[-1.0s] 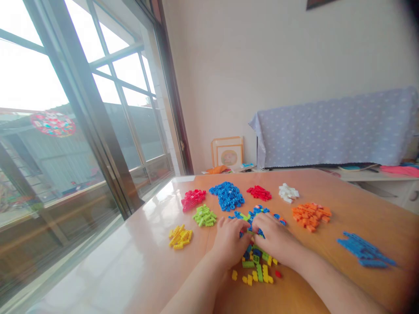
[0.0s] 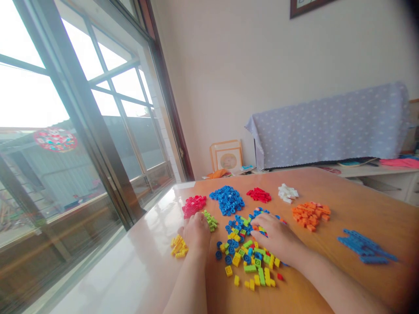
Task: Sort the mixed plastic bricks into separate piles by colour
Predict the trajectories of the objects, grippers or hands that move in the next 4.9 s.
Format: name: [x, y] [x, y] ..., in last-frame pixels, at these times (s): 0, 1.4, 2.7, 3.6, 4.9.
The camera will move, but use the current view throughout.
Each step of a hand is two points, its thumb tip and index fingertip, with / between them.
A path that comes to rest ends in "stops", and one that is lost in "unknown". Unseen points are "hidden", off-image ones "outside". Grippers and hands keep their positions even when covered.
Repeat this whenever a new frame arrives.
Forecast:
left hand: [204, 218]/[205, 219] [232, 229]/[237, 224] [229, 201]/[225, 203] [227, 217]/[224, 216] [253, 245]/[260, 246]
right hand: [256, 231]/[254, 229] [270, 225]/[262, 224] [272, 215]/[271, 223] [279, 216]/[273, 216] [276, 255]/[272, 249]

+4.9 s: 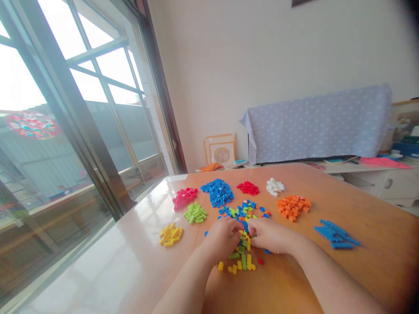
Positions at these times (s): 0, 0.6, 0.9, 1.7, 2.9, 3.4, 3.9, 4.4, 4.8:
left hand: [237, 235]/[244, 236] [229, 232]/[237, 232] [232, 231]/[238, 231] [209, 220]/[209, 220] [205, 219]/[207, 218] [218, 232]/[224, 231] [225, 232]/[227, 232] [228, 229]/[230, 229] [241, 230]/[241, 228]
right hand: [258, 243]/[255, 238] [253, 248]/[247, 241] [251, 242]/[249, 240] [240, 230]/[236, 224] [247, 222]/[243, 224] [256, 216]/[252, 219] [258, 235]/[253, 235] [254, 240]/[253, 240] [246, 227]/[247, 228]

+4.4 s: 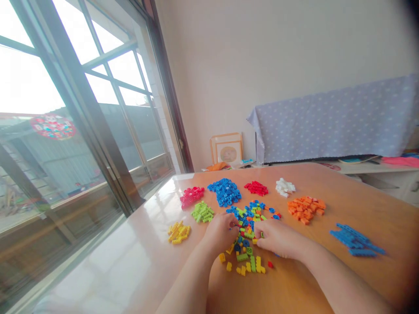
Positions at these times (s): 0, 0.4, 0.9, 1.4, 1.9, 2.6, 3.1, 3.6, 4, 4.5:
narrow yellow brick: hidden [246, 225] [240, 214] [201, 224] [170, 233] hidden hidden hidden hidden hidden
left hand: [236, 229]/[238, 229] [249, 230]/[249, 228] [236, 219]/[236, 217] [174, 226]/[173, 224] [174, 231]/[172, 229] [188, 231]/[188, 231] [185, 227]/[184, 231] [179, 224]/[181, 219] [181, 225]/[181, 218] [182, 226]/[184, 223]
right hand: [263, 241]/[262, 241] [255, 227]/[256, 229] [252, 226]/[249, 223] [252, 228]/[252, 230] [251, 228]/[252, 232] [250, 232]/[252, 235] [249, 234]/[252, 237] [249, 235]/[253, 239] stops

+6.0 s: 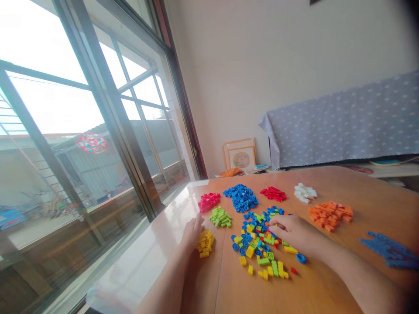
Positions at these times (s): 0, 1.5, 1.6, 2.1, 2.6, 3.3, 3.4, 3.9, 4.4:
left hand: [201, 215]/[205, 222] [220, 209]/[222, 209] [232, 214]/[233, 213] [266, 246]/[260, 233] [253, 233]/[256, 231] [251, 232]/[255, 230] [252, 233]/[255, 230] [260, 238]/[261, 235] [231, 225]/[233, 228]
right hand: [273, 228]/[274, 232] [279, 227]/[275, 230] [281, 226]/[278, 230] [280, 244]/[273, 235] [285, 235]/[282, 235] [278, 244]/[275, 244] [277, 242]/[276, 243] [266, 237]/[268, 240] [267, 229]/[267, 233]

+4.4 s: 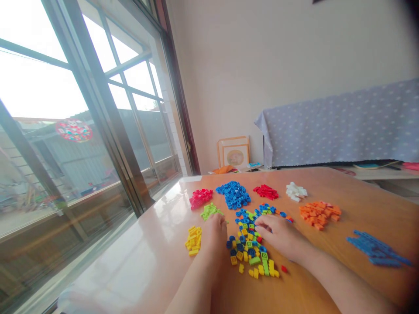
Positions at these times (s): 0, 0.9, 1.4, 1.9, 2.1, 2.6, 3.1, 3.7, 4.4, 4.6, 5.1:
left hand: [223, 223]/[224, 226] [227, 230]/[230, 234] [226, 228]/[227, 232] [228, 229]/[233, 227] [237, 231]/[243, 231] [247, 236]/[254, 235] [249, 240]/[256, 239] [246, 237]/[254, 233] [244, 239]/[254, 233] [245, 239]/[254, 233] [247, 235]/[249, 231]
right hand: [260, 228]/[259, 231] [261, 224]/[261, 230] [262, 224]/[262, 230] [268, 223]/[269, 230] [273, 230]/[273, 234] [277, 251]/[273, 251] [289, 232]/[284, 230] [283, 236]/[278, 234] [274, 253]/[266, 252] [264, 243]/[263, 245] [253, 229]/[253, 234]

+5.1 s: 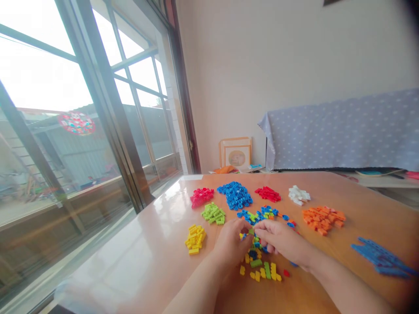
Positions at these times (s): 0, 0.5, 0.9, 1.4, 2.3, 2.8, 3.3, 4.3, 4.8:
long yellow brick: [283, 250] [283, 250] [283, 250] [283, 250] [283, 250] [281, 249] [274, 245] [260, 237] [222, 207]
left hand: [249, 237]/[251, 232] [222, 221]/[224, 222] [218, 222]/[222, 223] [223, 221]/[226, 224] [242, 234]/[248, 233] [247, 236]/[253, 234] [250, 235]/[255, 237] [258, 238]/[255, 240] [222, 211]/[219, 211]
right hand: [256, 231]/[255, 235] [257, 231]/[257, 235] [259, 231]/[258, 234] [261, 228]/[262, 234] [279, 241]/[276, 242] [292, 250]/[288, 248] [292, 252]/[287, 251] [264, 240]/[263, 239] [270, 239]/[269, 242]

